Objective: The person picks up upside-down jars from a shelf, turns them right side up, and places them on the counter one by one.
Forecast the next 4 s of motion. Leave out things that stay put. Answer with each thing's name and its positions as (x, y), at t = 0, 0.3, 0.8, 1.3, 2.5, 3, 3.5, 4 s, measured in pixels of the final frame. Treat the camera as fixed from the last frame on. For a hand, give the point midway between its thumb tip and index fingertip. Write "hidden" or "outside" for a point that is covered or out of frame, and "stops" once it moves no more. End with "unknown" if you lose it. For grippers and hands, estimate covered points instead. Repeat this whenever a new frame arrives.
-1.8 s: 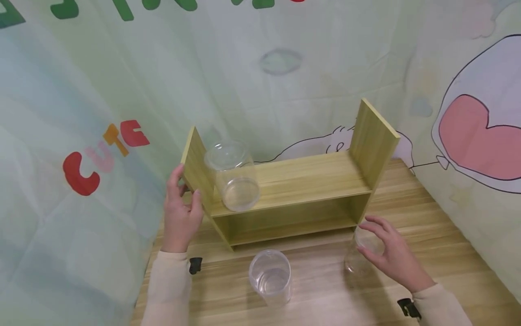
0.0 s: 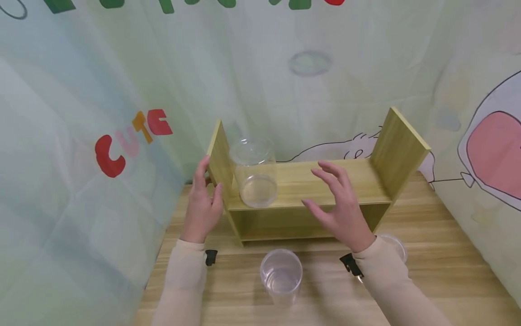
clear plastic jar with lid: (255, 173) (255, 173) (255, 173) (255, 173) (272, 172) (294, 177) (310, 185) (320, 195)
right hand: (297, 186) (280, 179) (257, 172) (238, 169) (264, 163) (298, 161) (323, 170) (331, 177)

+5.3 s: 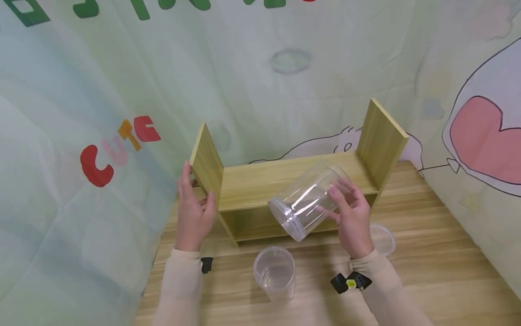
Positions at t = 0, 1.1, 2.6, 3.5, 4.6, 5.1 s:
clear plastic jar with lid: (311, 202) (316, 204) (317, 202) (316, 219) (323, 243) (321, 250)
left hand: (192, 178) (264, 210) (292, 218) (290, 219) (313, 237) (318, 245)
right hand: (323, 184) (333, 188) (334, 191) (360, 176) (381, 138) (379, 141)

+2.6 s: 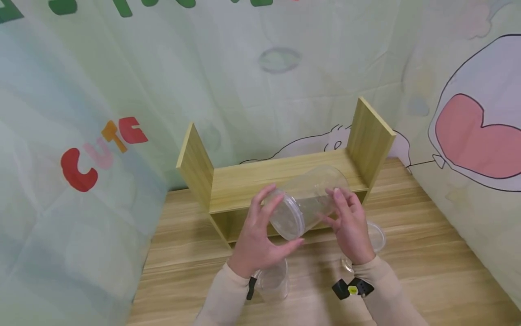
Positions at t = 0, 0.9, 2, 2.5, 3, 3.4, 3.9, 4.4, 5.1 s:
clear plastic jar with lid: (308, 202) (307, 218) (314, 242) (313, 250) (318, 253) (320, 255) (323, 256) stops
left hand: (283, 218) (281, 220) (304, 237) (309, 244) (315, 249) (319, 252) stops
right hand: (324, 190) (350, 175) (370, 136) (367, 139) stops

